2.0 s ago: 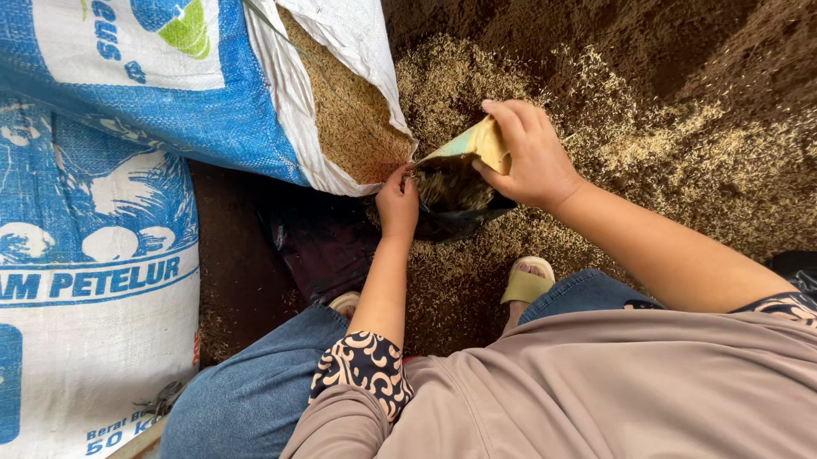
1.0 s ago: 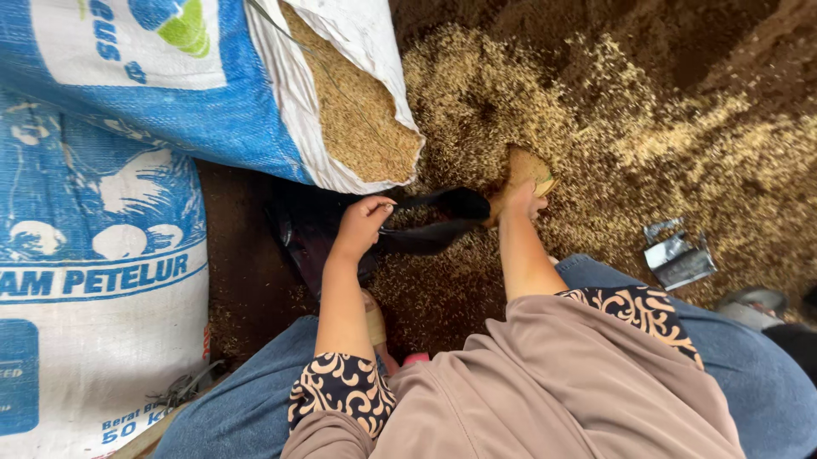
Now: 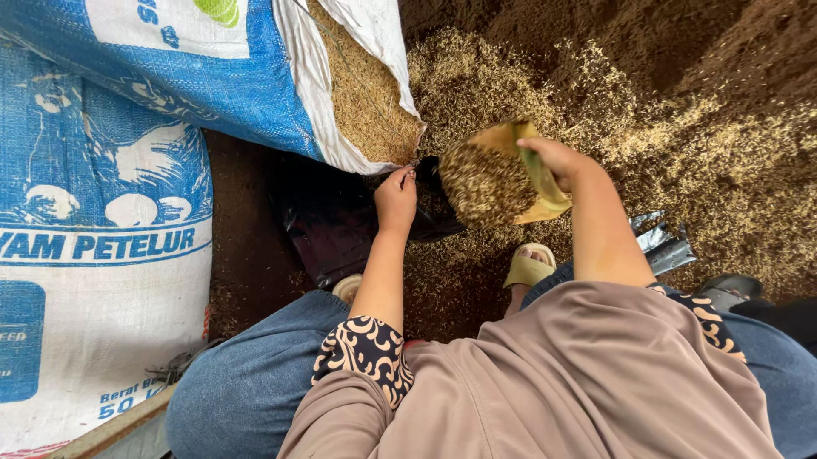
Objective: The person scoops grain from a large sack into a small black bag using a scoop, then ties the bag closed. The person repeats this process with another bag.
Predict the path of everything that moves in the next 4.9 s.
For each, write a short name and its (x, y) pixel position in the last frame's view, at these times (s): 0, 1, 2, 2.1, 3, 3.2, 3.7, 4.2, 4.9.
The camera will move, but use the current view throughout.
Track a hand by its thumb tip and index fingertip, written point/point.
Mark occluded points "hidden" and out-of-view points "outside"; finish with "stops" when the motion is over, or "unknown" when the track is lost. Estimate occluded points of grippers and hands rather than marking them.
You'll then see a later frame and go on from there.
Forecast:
yellow plastic scoop: (513, 172) (483, 156) (530, 105) stops
small black plastic bag: (434, 204) (456, 193) (459, 184) (463, 179) (476, 168) (474, 167) (471, 161) (473, 165) (477, 168)
left hand: (411, 170)/(411, 164) (448, 200)/(433, 169) (421, 187)/(419, 168) (421, 191)/(418, 173) (492, 203)/(484, 211) (491, 201)/(485, 209) (456, 186)/(445, 199) (463, 195)/(453, 197) (446, 180)/(436, 181)
right hand: (524, 143)/(526, 159) (453, 123)/(489, 141) (498, 158)/(496, 155) (506, 160)/(505, 156) (457, 196)/(453, 194) (451, 190)/(449, 188) (467, 194)/(468, 195) (453, 211)/(451, 205) (508, 153)/(507, 136)

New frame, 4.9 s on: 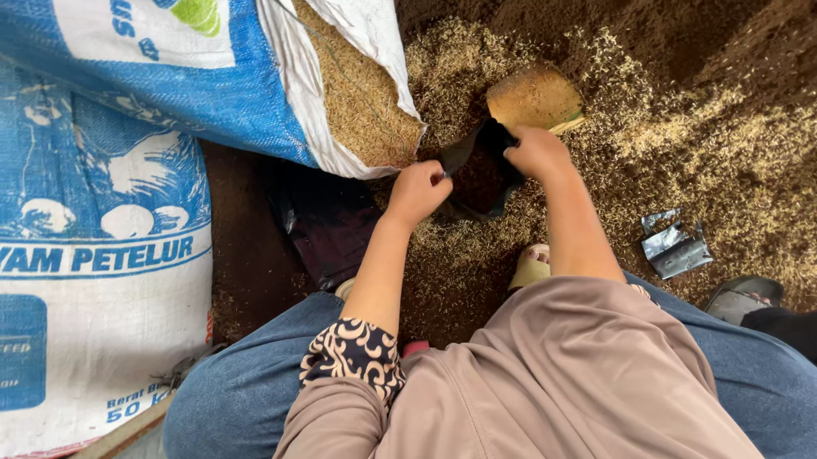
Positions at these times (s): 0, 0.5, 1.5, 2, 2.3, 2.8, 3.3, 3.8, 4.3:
yellow plastic scoop: (535, 101) (535, 101) (535, 101) (535, 101) (535, 101) (535, 101) (535, 101) (535, 101) (605, 83)
small black plastic bag: (479, 170) (467, 187) (471, 187) (473, 181) (467, 196) (465, 191) (473, 183) (494, 130) (494, 130)
left hand: (446, 183)/(437, 184) (452, 187)/(434, 157) (462, 195)/(461, 197) (437, 175)/(429, 169) (455, 224)/(436, 242) (429, 191)/(410, 188) (428, 191)/(429, 193) (418, 181)/(418, 180) (423, 195)/(401, 168)
right hand: (511, 154)/(511, 136) (484, 176)/(473, 177) (472, 208)/(473, 198) (438, 203)/(439, 185) (479, 176)/(468, 178) (510, 173)/(516, 174) (516, 151)/(508, 151) (577, 103)/(607, 124) (625, 107)/(676, 84)

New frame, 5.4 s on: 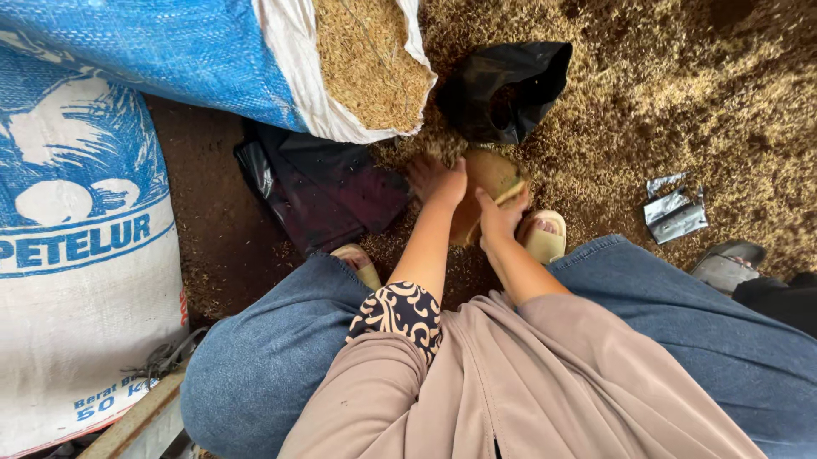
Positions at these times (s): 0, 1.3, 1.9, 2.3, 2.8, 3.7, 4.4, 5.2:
yellow plastic scoop: (488, 186) (494, 167) (551, 205) (629, 128) (637, 50) (643, 35) outside (799, 1)
small black plastic bag: (506, 92) (506, 92) (506, 92) (506, 92) (501, 70) (521, 83) (508, 93) (519, 103)
left hand: (459, 158)/(424, 148) (450, 133)/(451, 113) (443, 129)/(440, 139) (511, 101)/(486, 138) (494, 100)/(483, 103) (463, 106)/(462, 123) (482, 129)/(464, 149) (476, 113)/(472, 54)
right hand: (481, 191)/(528, 187) (497, 160)/(528, 144) (557, 178)/(576, 163) (637, 83)/(651, 97) (553, 22)/outside (612, 50)/(655, 30) (690, 1)/outside (668, 46)/outside

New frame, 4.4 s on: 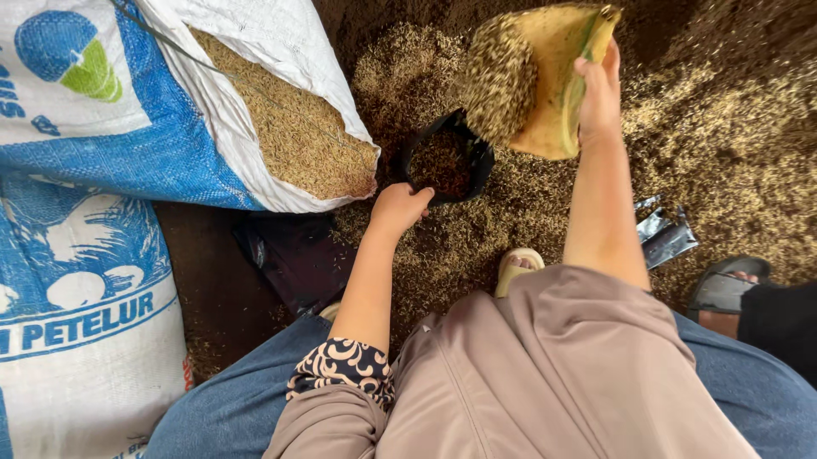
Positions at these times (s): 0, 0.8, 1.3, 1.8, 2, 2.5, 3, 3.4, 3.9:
yellow plastic scoop: (549, 82) (538, 95) (560, 106) (502, 105) (487, 94) (524, 90) (497, 153) (473, 137) (505, 92)
small black plastic bag: (443, 159) (458, 165) (452, 157) (449, 158) (444, 157) (446, 170) (420, 172) (428, 169) (432, 169)
left hand: (428, 191)/(418, 209) (424, 177)/(411, 131) (412, 135)/(406, 130) (407, 169)/(396, 173) (404, 167)/(392, 171) (418, 175)/(390, 164) (419, 205)/(419, 225) (421, 202)/(421, 218) (430, 206)/(432, 230)
right hand: (573, 68)/(606, 30) (556, 108)/(620, 65) (582, 99)/(629, 64) (515, 102)/(545, 80) (500, 87)/(523, 68) (549, 68)/(559, 50) (509, 126)/(512, 141) (455, 110)/(488, 79) (539, 82)/(579, 83)

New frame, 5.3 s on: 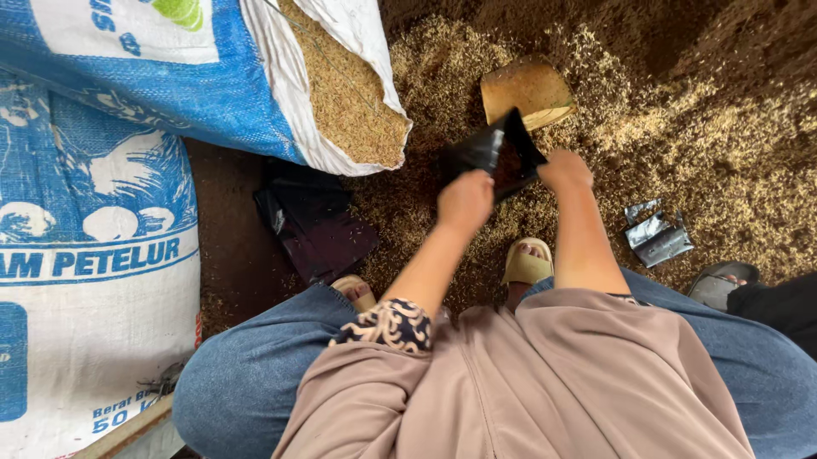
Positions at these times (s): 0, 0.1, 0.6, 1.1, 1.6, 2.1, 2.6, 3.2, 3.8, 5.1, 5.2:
small black plastic bag: (493, 157) (502, 160) (479, 164) (478, 171) (482, 171) (672, 148) (748, 174) (703, 179) stops
left hand: (488, 181)/(485, 185) (509, 193)/(503, 197) (467, 193)/(463, 198) (444, 157)/(439, 165) (445, 143)/(440, 156) (481, 164)/(481, 166) (568, 309)/(580, 274) outside (247, 258)/(254, 247) (381, 198)/(377, 209) (390, 194)/(387, 204)
right hand: (543, 170)/(549, 170) (551, 177)/(558, 173) (515, 148)/(520, 144) (519, 163)/(537, 153) (538, 197)/(531, 198) (723, 139)/(739, 134) (655, 141)/(684, 154) (474, 80)/(476, 78) (379, 246)/(378, 238) (388, 193)/(386, 195) (394, 192)/(391, 194)

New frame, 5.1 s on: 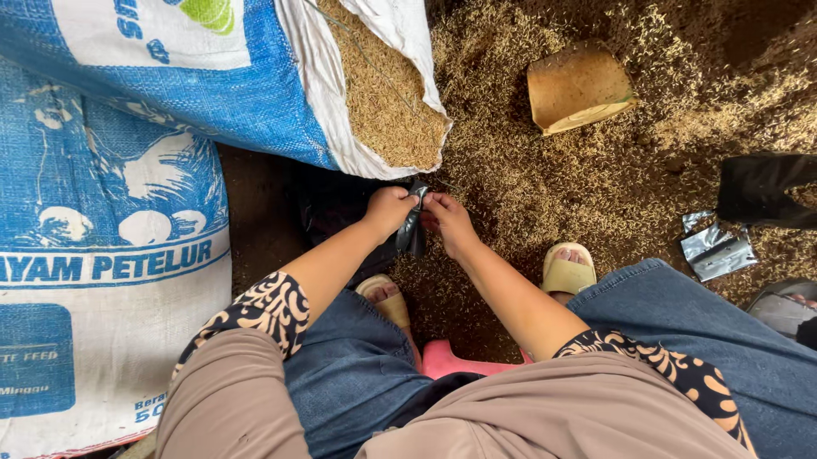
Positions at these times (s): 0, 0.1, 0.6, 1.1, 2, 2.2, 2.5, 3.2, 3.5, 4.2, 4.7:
small black plastic bag: (415, 224) (421, 224) (448, 215) (452, 209) (493, 195) (509, 187) (504, 213) (486, 243) (526, 181) (496, 185) (477, 169)
small black plastic bag: hidden hidden hidden hidden (446, 204) (442, 199) (381, 232) (293, 214) stops
left hand: (418, 198)/(413, 209) (427, 195)/(424, 205) (457, 194)/(454, 190) (448, 189)/(446, 185) (436, 188)/(429, 188) (425, 188)/(419, 189) (405, 192)/(396, 185) (488, 222)/(497, 216) (494, 178)/(503, 162) (476, 184)/(475, 176) (479, 178)/(479, 178)
right hand: (426, 195)/(424, 197) (433, 194)/(429, 195) (458, 184)/(453, 188) (458, 180)/(450, 185) (533, 171)/(529, 170) (562, 171)/(554, 172) (551, 195)/(539, 203) (471, 168)/(450, 176) (563, 137)/(549, 148) (482, 191)/(479, 191) (487, 179)/(488, 174)

